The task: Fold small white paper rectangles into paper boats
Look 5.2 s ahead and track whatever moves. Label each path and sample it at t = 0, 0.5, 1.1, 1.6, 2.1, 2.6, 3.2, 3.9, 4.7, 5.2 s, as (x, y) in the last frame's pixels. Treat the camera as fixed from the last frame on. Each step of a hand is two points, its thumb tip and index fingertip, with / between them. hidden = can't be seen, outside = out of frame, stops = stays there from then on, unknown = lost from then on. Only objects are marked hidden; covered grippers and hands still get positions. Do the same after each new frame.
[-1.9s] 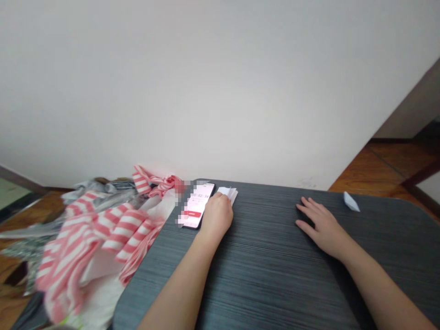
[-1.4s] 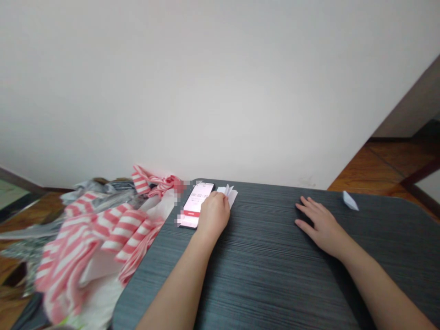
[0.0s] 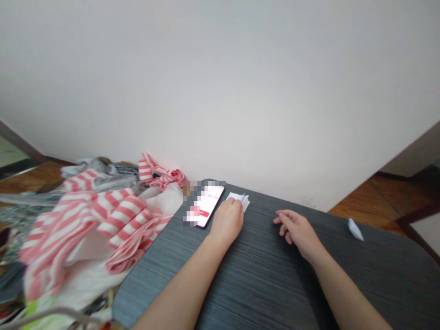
small white paper sheet: (239, 200) (238, 198) (241, 200) (250, 204) (275, 221) (281, 232) (280, 235) (279, 237) (281, 234) (281, 234)
left hand: (241, 207)/(240, 211) (238, 204)/(237, 207) (239, 203)/(239, 209) (240, 198)/(241, 202) (267, 218)/(264, 219) (273, 226)/(274, 227) (273, 224)/(274, 224) (276, 227)/(273, 225) (275, 227)/(272, 232) (274, 226)/(270, 237)
right hand: (279, 214)/(276, 214) (289, 221)/(285, 221) (291, 220)/(285, 221) (291, 220)/(286, 222) (289, 225)/(285, 221) (290, 231)/(289, 234) (292, 234)/(286, 233) (289, 235)/(283, 224) stops

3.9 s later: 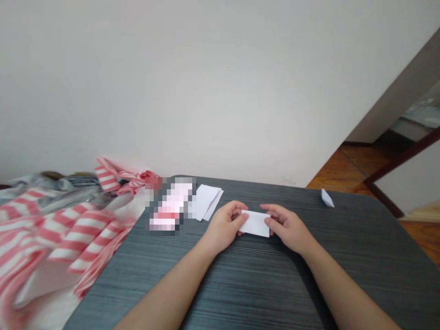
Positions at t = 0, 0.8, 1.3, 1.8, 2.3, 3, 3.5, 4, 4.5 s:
small white paper sheet: (255, 224) (258, 219) (257, 220) (257, 220) (260, 233) (262, 239) (258, 234) (255, 226) (255, 222)
left hand: (250, 215)/(248, 212) (249, 215)/(248, 220) (248, 214)/(245, 226) (247, 213)/(245, 225) (252, 221)/(248, 235) (255, 225)/(248, 240) (249, 221)/(248, 232) (246, 217)/(243, 228) (244, 214)/(243, 223)
right hand: (265, 219)/(259, 209) (266, 216)/(261, 211) (265, 217)/(261, 212) (264, 218)/(261, 213) (260, 221)/(255, 218) (258, 221)/(259, 231) (259, 220)/(261, 229) (262, 217)/(265, 226) (265, 214)/(268, 225)

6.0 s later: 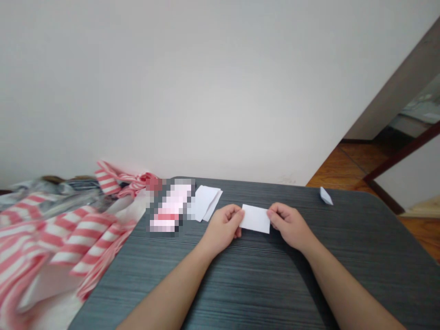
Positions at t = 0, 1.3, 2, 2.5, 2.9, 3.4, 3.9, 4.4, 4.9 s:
small white paper sheet: (256, 219) (258, 230) (255, 219) (255, 221) (254, 221) (257, 220) (257, 219) (257, 220) (259, 227)
left hand: (245, 211)/(244, 221) (253, 222)/(253, 231) (249, 216)/(249, 211) (250, 216)/(249, 217) (250, 218)/(249, 213) (251, 217)/(251, 217) (251, 217)/(249, 227) (251, 218)/(248, 227) (254, 223)/(253, 234)
right hand: (268, 213)/(273, 223) (262, 217)/(261, 219) (262, 218)/(258, 213) (266, 220)/(257, 222) (266, 217)/(256, 216) (261, 219)/(257, 215) (261, 219)/(257, 214) (261, 219)/(256, 216) (260, 220)/(258, 226)

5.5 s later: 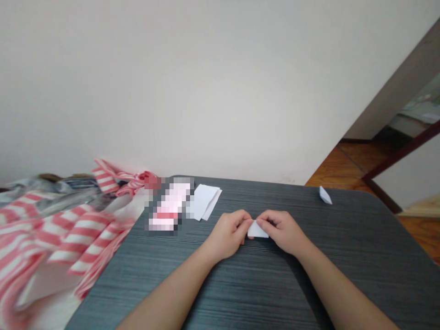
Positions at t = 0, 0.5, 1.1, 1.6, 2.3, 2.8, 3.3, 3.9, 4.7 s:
right hand: (259, 222)/(257, 229) (261, 220)/(263, 230) (262, 219)/(265, 231) (264, 217)/(267, 227) (260, 223)/(261, 232) (262, 221)/(265, 231) (260, 223)/(259, 228) (258, 225)/(258, 230) (262, 218)/(262, 224)

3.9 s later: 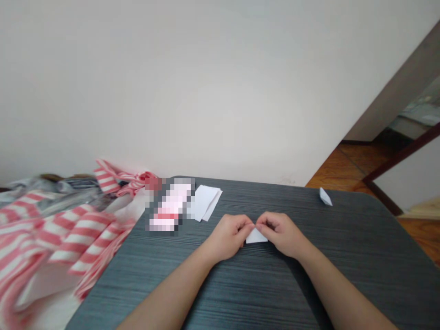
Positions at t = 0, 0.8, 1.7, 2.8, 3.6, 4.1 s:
small white paper sheet: (256, 236) (258, 230) (254, 222) (258, 223) stops
right hand: (258, 226)/(258, 232) (262, 220)/(262, 225) (258, 237)/(255, 225) (262, 221)/(261, 226) stops

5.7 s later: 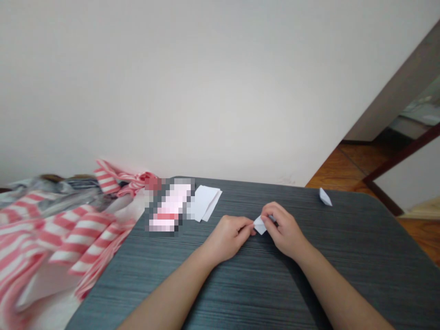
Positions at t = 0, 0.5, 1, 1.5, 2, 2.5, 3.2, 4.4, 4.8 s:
left hand: (252, 227)/(256, 237) (253, 227)/(256, 236) (253, 225)/(256, 237) (253, 223)/(255, 237) (253, 224)/(255, 237) (256, 226)/(254, 238) (256, 225)/(253, 237) (251, 220)/(250, 233) (250, 220)/(248, 234)
right hand: (264, 218)/(264, 223) (264, 218)/(263, 223) (262, 221)/(259, 224) (260, 225)/(258, 214) (260, 223)/(257, 209) (258, 225)/(254, 211) (258, 226)/(260, 233) (259, 223)/(263, 231) (260, 222)/(264, 230)

